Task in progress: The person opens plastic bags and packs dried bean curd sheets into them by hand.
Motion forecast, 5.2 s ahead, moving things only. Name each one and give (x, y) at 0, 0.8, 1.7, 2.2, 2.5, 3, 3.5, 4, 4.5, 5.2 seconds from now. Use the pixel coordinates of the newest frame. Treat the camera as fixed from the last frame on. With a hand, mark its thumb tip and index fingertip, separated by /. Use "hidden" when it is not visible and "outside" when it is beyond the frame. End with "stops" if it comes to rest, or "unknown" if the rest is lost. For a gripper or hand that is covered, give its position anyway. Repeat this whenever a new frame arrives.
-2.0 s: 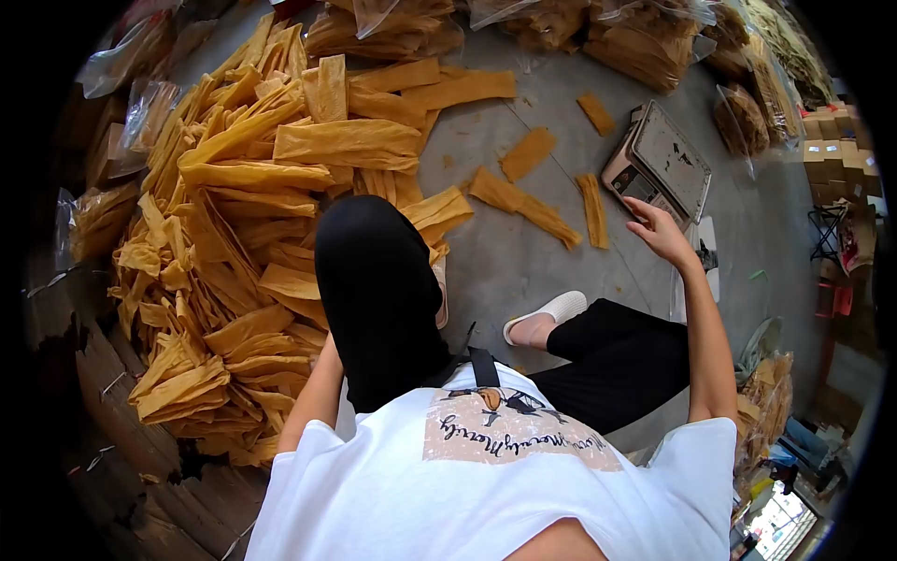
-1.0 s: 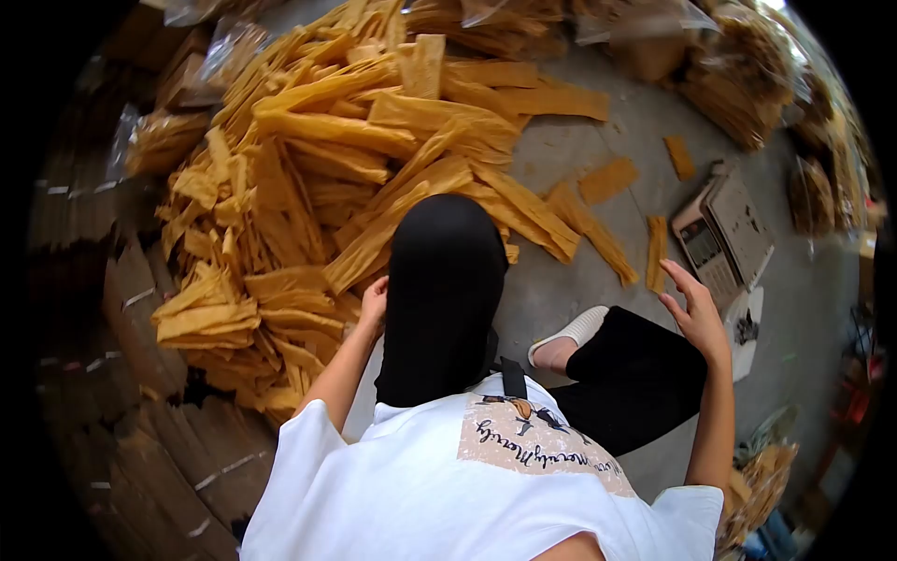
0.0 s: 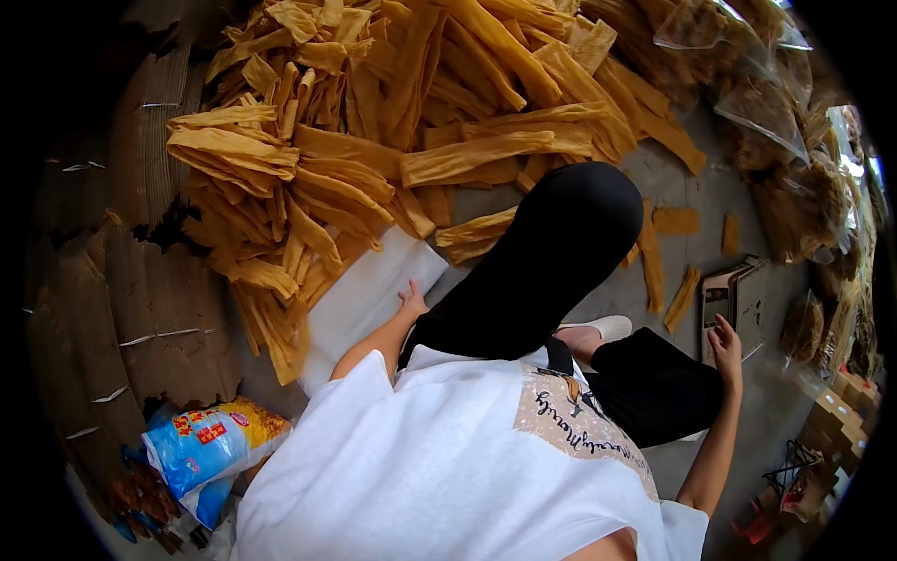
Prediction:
clear plastic bag: (367, 297) (380, 290) (386, 285) (387, 306) (389, 312) (388, 323) (385, 318) (396, 324) (393, 321) (374, 334)
left hand: (435, 312)/(407, 278) (406, 253)/(401, 252) (378, 233)/(375, 237) (384, 255)/(387, 258) (397, 275)/(395, 278) (388, 276)/(392, 281) (375, 306)/(375, 304) (384, 329)/(395, 318) (397, 296)/(372, 277) (397, 292)/(374, 271)
right hand: (709, 334)/(715, 315) (714, 351)/(723, 333) (668, 286)/(671, 263) (441, 272)/(436, 259) (435, 273)/(432, 252) (418, 273)/(412, 269) (426, 258)/(415, 256) (420, 292)/(424, 283) (429, 293)/(432, 291) (450, 331)/(447, 324)

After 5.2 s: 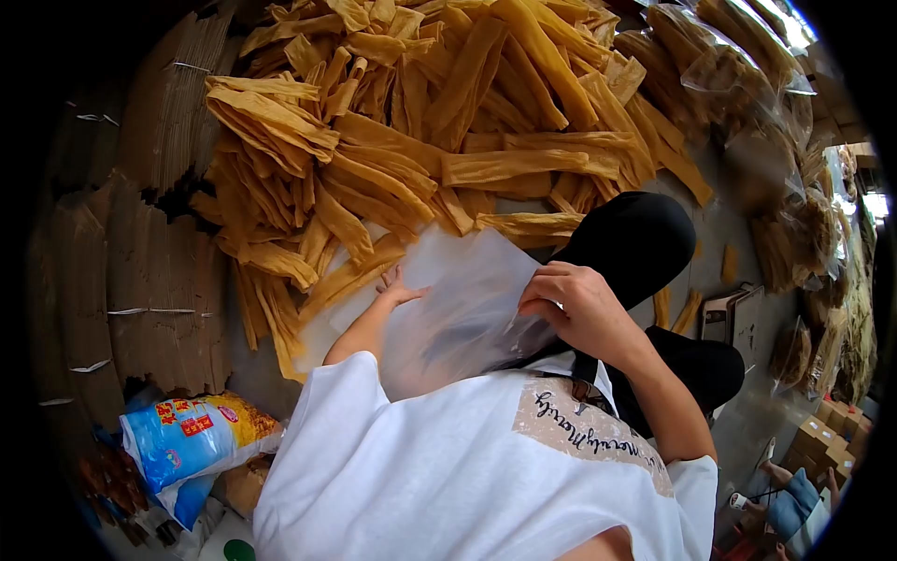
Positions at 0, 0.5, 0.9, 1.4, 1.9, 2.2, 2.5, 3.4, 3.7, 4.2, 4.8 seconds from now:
clear plastic bag: (455, 309) (449, 304) (409, 299) (450, 250) (494, 285) (482, 270) (641, 263) (749, 279) (797, 272) (696, 265) (679, 278)
clear plastic bag: hidden hidden hidden hidden hidden hidden (362, 314) (358, 266) (405, 305) (426, 301) (465, 292)
left hand: (418, 293)/(395, 271) (402, 269)/(397, 261) (350, 249)/(352, 233) (446, 300)/(443, 281) (458, 337)/(457, 327) (424, 311)/(418, 273) (342, 359)/(345, 334) (376, 356)/(396, 335) (403, 226)/(401, 219) (654, 221)/(648, 230) (640, 249)/(637, 255)
right hand: (534, 310)/(533, 302) (527, 318)/(524, 316) (478, 315)/(476, 315) (469, 285)/(466, 270) (489, 322)/(481, 323) (506, 313)/(501, 315) (712, 216)/(703, 221) (829, 383)/(830, 381) (757, 282)/(763, 261) (658, 294)/(664, 281) (651, 299)/(654, 290)

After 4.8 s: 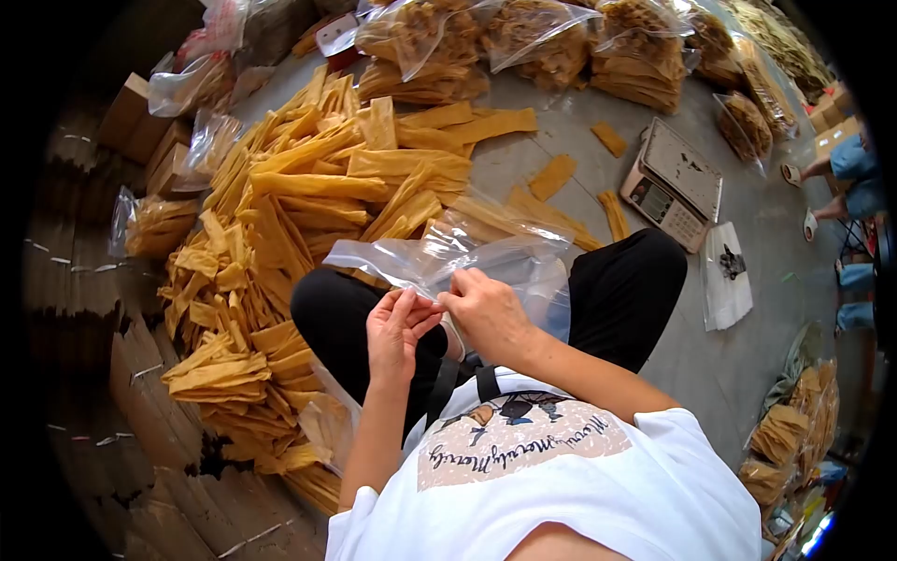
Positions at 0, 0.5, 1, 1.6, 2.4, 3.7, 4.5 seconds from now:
clear plastic bag: (469, 266) (436, 274) (434, 280) (432, 272) (450, 286) (271, 203) (273, 202)
left hand: (408, 292)/(414, 295) (444, 304)/(450, 310) (455, 315)/(464, 323) (452, 321)/(454, 328) (459, 296)/(465, 301) (217, 172)/(217, 163) (214, 206)/(227, 215)
right hand: (454, 313)/(450, 305) (470, 323)/(473, 318) (466, 323)/(472, 322) (457, 320)/(466, 322) (457, 280)/(469, 276) (380, 204)/(372, 197) (423, 259)/(439, 259)

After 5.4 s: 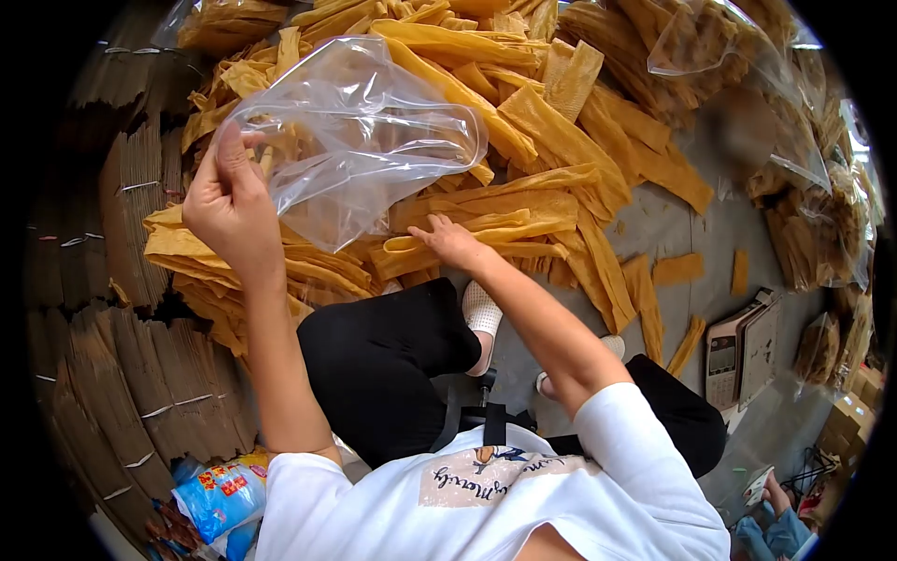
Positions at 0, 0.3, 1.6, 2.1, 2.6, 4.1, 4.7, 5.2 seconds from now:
clear plastic bag: (353, 140) (375, 128) (407, 145) (397, 125) (425, 122) (701, 310) (684, 343) (595, 409)
bunch of dried bean curd sheets: (469, 238) (479, 260) (511, 274) (487, 221) (495, 265) (623, 414) (613, 424) (580, 329)
left hand: (234, 127)/(258, 137) (275, 108)/(293, 118) (298, 98)/(312, 113) (288, 96)/(305, 111) (323, 78)/(339, 87) (652, 396)/(675, 368) (651, 353)/(666, 328) (667, 415)/(668, 415)
right hand: (432, 243)/(411, 226) (466, 273)/(453, 252) (497, 278)/(493, 256) (472, 229)/(466, 212) (472, 271)/(464, 249) (617, 381)/(632, 332) (620, 407)/(625, 352) (545, 301)/(553, 284)

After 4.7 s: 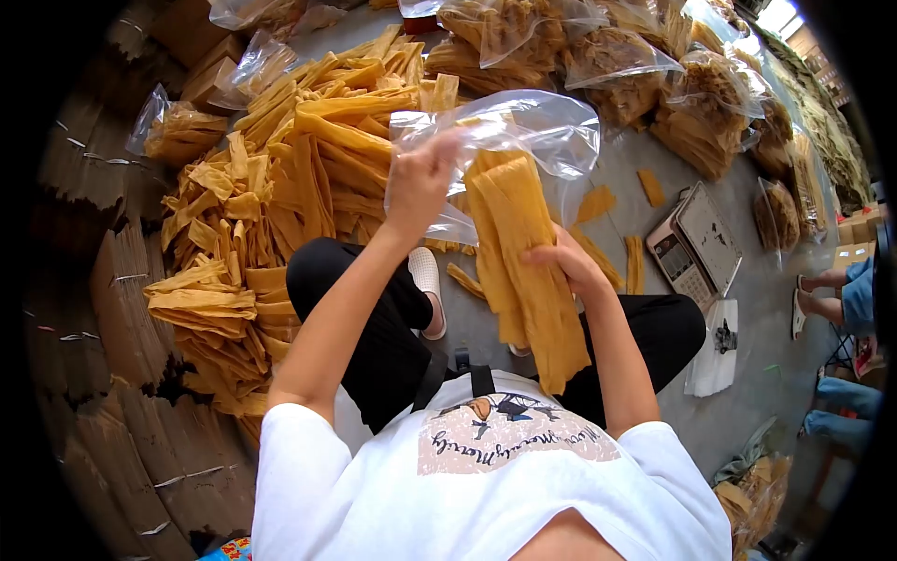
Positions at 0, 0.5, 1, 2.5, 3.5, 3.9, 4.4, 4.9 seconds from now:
clear plastic bag: (498, 151) (452, 203) (433, 216) (408, 169) (388, 194) (392, 192) (389, 173) (393, 159)
bunch of dried bean curd sheets: (526, 266) (499, 262) (443, 220) stops
bunch of dried bean curd sheets: (456, 158) (456, 158) (456, 158) (458, 170) (521, 213) (447, 220) stops
bunch of dried bean curd sheets: (439, 94) (439, 94) (439, 94) (439, 94) (439, 94) (439, 94) (439, 94) (437, 117)
left hand: (474, 162)/(483, 153) (519, 195)/(537, 209) (409, 170)/(424, 179) (440, 174)/(450, 178) (424, 147)/(437, 158) (456, 168)/(468, 179) (427, 163)/(443, 171) (424, 155)/(441, 163)
right hand: (524, 253)/(515, 226) (463, 247)/(465, 233) (477, 232)/(474, 220) (463, 179)/(462, 140) (531, 216)/(525, 205) (432, 228)/(428, 215) (447, 133)/(454, 132) (435, 144)/(449, 132)

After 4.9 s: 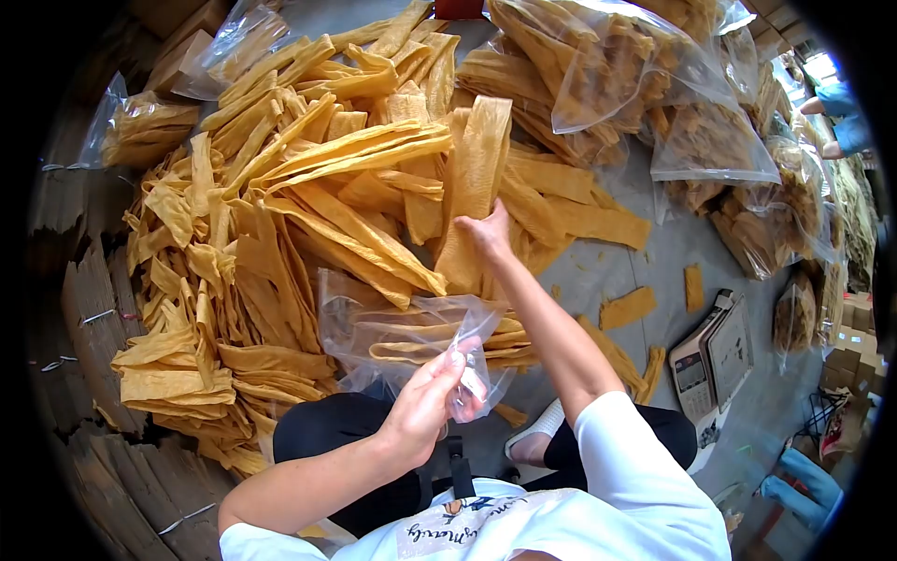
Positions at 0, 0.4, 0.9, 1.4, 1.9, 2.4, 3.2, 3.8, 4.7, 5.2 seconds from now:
clear plastic bag: (406, 337) (414, 341) (409, 360) (403, 383) (408, 390) (411, 400) (387, 387) (363, 358) (383, 372) (409, 394)
bunch of dried bean curd sheets: (472, 194) (510, 186) (550, 218) (584, 385) (515, 379) (448, 348) (434, 355) stops
bunch of dried bean curd sheets: (357, 154) (357, 154) (357, 154) (357, 154) (357, 154) (357, 154) (357, 154) (357, 154) (402, 166) (596, 339)
left hand: (458, 355)/(479, 345) (464, 352)/(484, 343) (471, 343)/(489, 335) (444, 320)/(458, 335) (499, 384)/(505, 373) (500, 375)/(510, 376) (503, 419)/(504, 416) (483, 432)/(489, 408) (470, 392)/(480, 381) (433, 334)/(440, 332)
right hand: (461, 219)/(482, 199) (520, 220)/(524, 189) (555, 277)/(578, 234) (637, 413)/(631, 362) (544, 380)/(522, 343) (470, 365)/(466, 342) (459, 284)/(472, 249) (361, 273)/(374, 217) (439, 244)/(438, 210) (629, 402)/(645, 370)

